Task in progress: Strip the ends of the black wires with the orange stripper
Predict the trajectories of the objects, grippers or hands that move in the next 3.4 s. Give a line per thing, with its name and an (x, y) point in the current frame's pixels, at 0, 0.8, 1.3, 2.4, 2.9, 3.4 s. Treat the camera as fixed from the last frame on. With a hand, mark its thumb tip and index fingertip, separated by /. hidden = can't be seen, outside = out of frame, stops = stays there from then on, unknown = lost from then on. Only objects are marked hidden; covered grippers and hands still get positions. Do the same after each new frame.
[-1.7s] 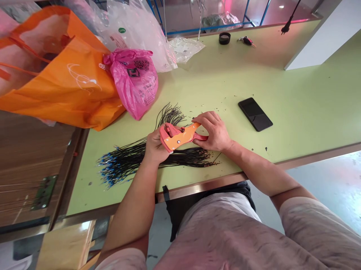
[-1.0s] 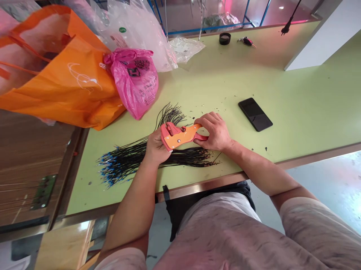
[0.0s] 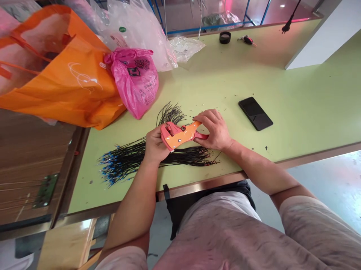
right hand: (190, 136)/(192, 121) (190, 137)/(192, 124) (188, 138)/(195, 129) (188, 138)/(191, 124) (187, 139)/(192, 126) (188, 137)/(194, 127)

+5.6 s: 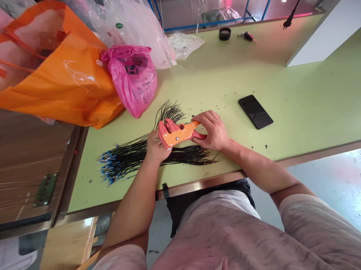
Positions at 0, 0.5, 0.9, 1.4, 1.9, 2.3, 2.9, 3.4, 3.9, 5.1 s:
orange wire stripper: (180, 133) (181, 133) (181, 133) (182, 131) (209, 96) (191, 110) (201, 100) (193, 113) (183, 126) (179, 128)
right hand: (188, 135)/(190, 122) (188, 135)/(191, 122) (187, 134)/(192, 123) (186, 135)/(195, 129) (200, 111)/(201, 113) (192, 121)/(194, 119) (210, 97)/(189, 117) (201, 111)/(187, 134) (192, 127)/(182, 148) (190, 128)/(187, 150)

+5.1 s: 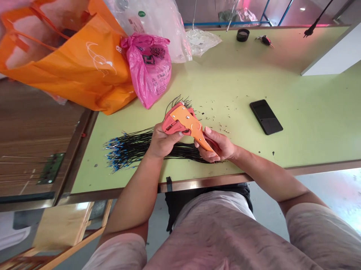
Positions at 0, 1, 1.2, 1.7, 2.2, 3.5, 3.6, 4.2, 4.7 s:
orange wire stripper: (191, 124) (195, 127) (194, 127) (195, 129) (194, 129) (199, 115) (190, 125) (184, 131) (183, 132)
left hand: (185, 133)/(184, 129) (184, 131)/(186, 127) (184, 131)/(186, 127) (185, 133)/(184, 131) (185, 135)/(185, 133) (183, 124)/(181, 125) (182, 126)/(180, 125) (178, 126)/(178, 126) (169, 123)/(177, 127)
right hand: (202, 125)/(197, 147) (204, 123)/(190, 148) (204, 123)/(190, 148) (204, 124)/(191, 149) (201, 127)/(191, 152) (201, 133)/(199, 120) (195, 139)/(197, 120) (194, 137)/(198, 118) (195, 133)/(197, 117)

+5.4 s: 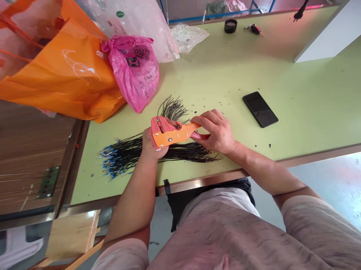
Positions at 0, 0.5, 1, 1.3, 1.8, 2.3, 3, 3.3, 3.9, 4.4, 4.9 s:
orange wire stripper: (175, 134) (175, 134) (177, 125) (207, 93) (213, 88) (223, 80) (213, 89) (207, 96) (209, 94) (210, 94) (206, 99)
small bunch of black wires: hidden hidden hidden hidden hidden (167, 150) (160, 140) stops
left hand: (155, 127)/(168, 128) (166, 131)/(169, 131) (176, 132)/(173, 129) (177, 122)/(177, 116) (176, 125)/(170, 115) (191, 143)/(190, 141) (188, 133)/(185, 129) (190, 130)/(185, 129) (188, 126)/(185, 127) (197, 127)/(194, 127) (192, 125)/(191, 124)
right hand: (187, 134)/(189, 122) (187, 133)/(189, 123) (185, 134)/(190, 122) (202, 107)/(200, 108) (209, 99)/(204, 105) (217, 90)/(210, 97) (205, 102)/(206, 102) (203, 116)/(202, 107) (205, 116)/(203, 106) (204, 113)/(204, 106) (202, 117)/(200, 110)

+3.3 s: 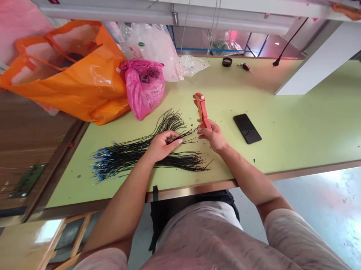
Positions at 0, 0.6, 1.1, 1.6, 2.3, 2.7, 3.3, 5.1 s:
orange wire stripper: (202, 113) (205, 112) (205, 112) (202, 115) (188, 127) (181, 131) (176, 136) (180, 131)
small bunch of black wires: (152, 147) (153, 147) (154, 146) (154, 145) (141, 141) (141, 141) (143, 141) hidden
left hand: (185, 140)/(180, 139) (184, 137)/(180, 138) (191, 138)/(189, 138) (187, 136)/(186, 135) (175, 130)/(174, 132) (170, 125)/(168, 130) (175, 128)/(172, 130) unknown
right hand: (197, 129)/(197, 122) (199, 129)/(199, 121) (198, 127)/(199, 121) (196, 130)/(196, 124) (188, 139)/(191, 125) (186, 140)/(188, 123) (185, 142)/(186, 121) (187, 139)/(191, 121)

